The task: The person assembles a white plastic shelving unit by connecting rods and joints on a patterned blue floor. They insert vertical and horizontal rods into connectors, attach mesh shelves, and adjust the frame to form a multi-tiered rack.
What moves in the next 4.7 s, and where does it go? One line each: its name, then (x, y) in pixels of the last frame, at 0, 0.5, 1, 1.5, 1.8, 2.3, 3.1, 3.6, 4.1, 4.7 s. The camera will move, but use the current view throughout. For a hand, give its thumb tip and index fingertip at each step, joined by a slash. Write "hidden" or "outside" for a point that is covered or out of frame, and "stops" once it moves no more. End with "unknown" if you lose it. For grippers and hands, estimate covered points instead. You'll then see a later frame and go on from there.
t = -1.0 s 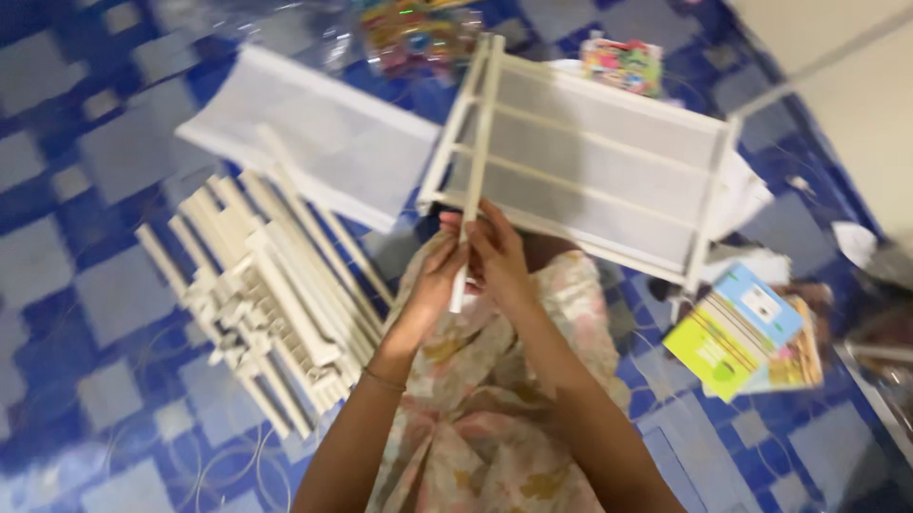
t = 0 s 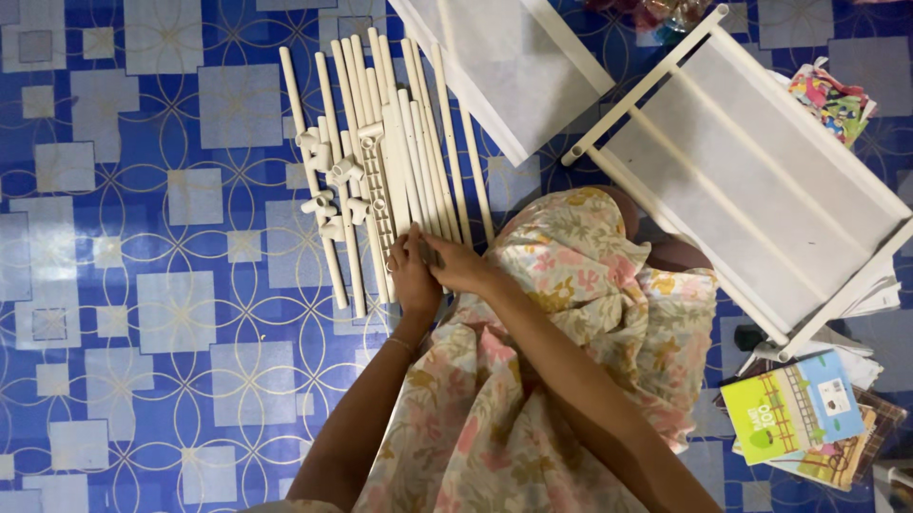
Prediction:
white plastic rod: outside outside outside outside outside outside outside outside outside (716, 65)
left hand: (428, 261)/(412, 224) (476, 226)/(454, 193) (714, 220)/(733, 156) (878, 259)/outside (903, 264)/outside (896, 275)/outside (898, 280)/outside (909, 278)/outside (871, 206)/(895, 165) (647, 169)/(653, 174)
right hand: (431, 266)/(420, 232) (467, 223)/(484, 175) (752, 224)/(817, 205) (912, 265)/outside outside outside outside outside outside (679, 116)/(688, 106)

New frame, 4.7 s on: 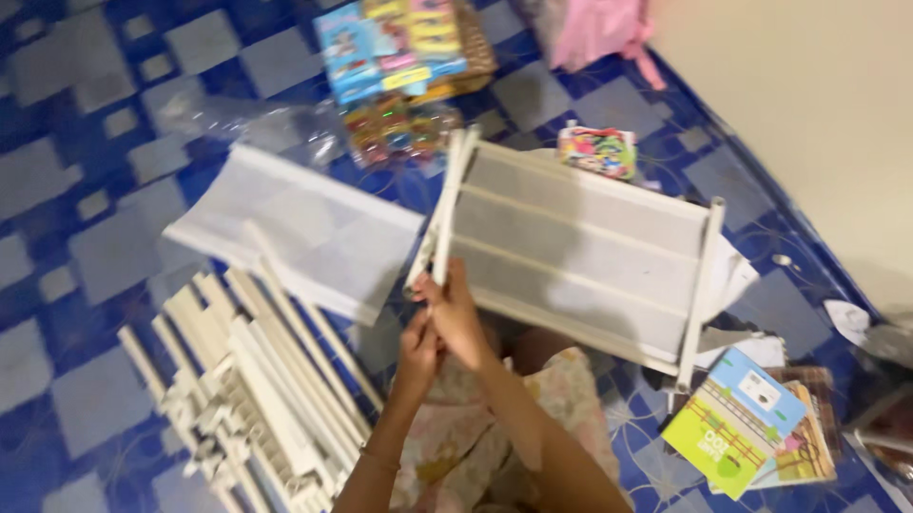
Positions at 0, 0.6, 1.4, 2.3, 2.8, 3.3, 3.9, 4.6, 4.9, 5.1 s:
white mesh shelf with caster wheels: (573, 256) (573, 256) (573, 256) (563, 262) (579, 244) (527, 258) (512, 302) (537, 269) (552, 253) (540, 256)
white plastic rod: (451, 207) (240, 444) (242, 435) hidden hidden hidden hidden hidden hidden hidden
left hand: (435, 317)/(445, 315) (267, 490)/(256, 490) (318, 444)/(280, 430) (435, 282)/(419, 284) (444, 266)/(431, 262) (377, 338)/(364, 315) (334, 403)/(335, 390) (356, 321)/(350, 303) (302, 326)/(265, 295) (455, 409)/(425, 343)
right hand: (424, 275)/(432, 259) (319, 458)/(304, 411) (337, 395)/(339, 358) (468, 320)/(466, 299) (489, 305)/(473, 286) (508, 372)/(517, 338) (720, 350)/(713, 348) (776, 390)/(785, 375) (786, 396)/(810, 379) (739, 392)/(786, 381)

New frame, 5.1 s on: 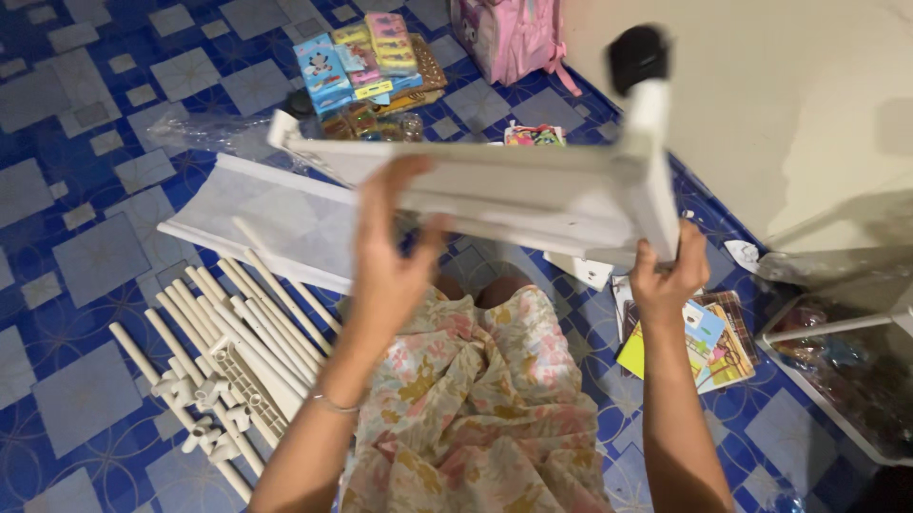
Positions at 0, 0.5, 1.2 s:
white mesh shelf with caster wheels: (492, 192) (454, 221) (400, 285)
left hand: (445, 215)/(421, 164) (470, 205)/(455, 186) (378, 330)/(388, 301)
right hand: (644, 235)/(673, 219) (571, 276)/(588, 249) (451, 321)/(439, 254)

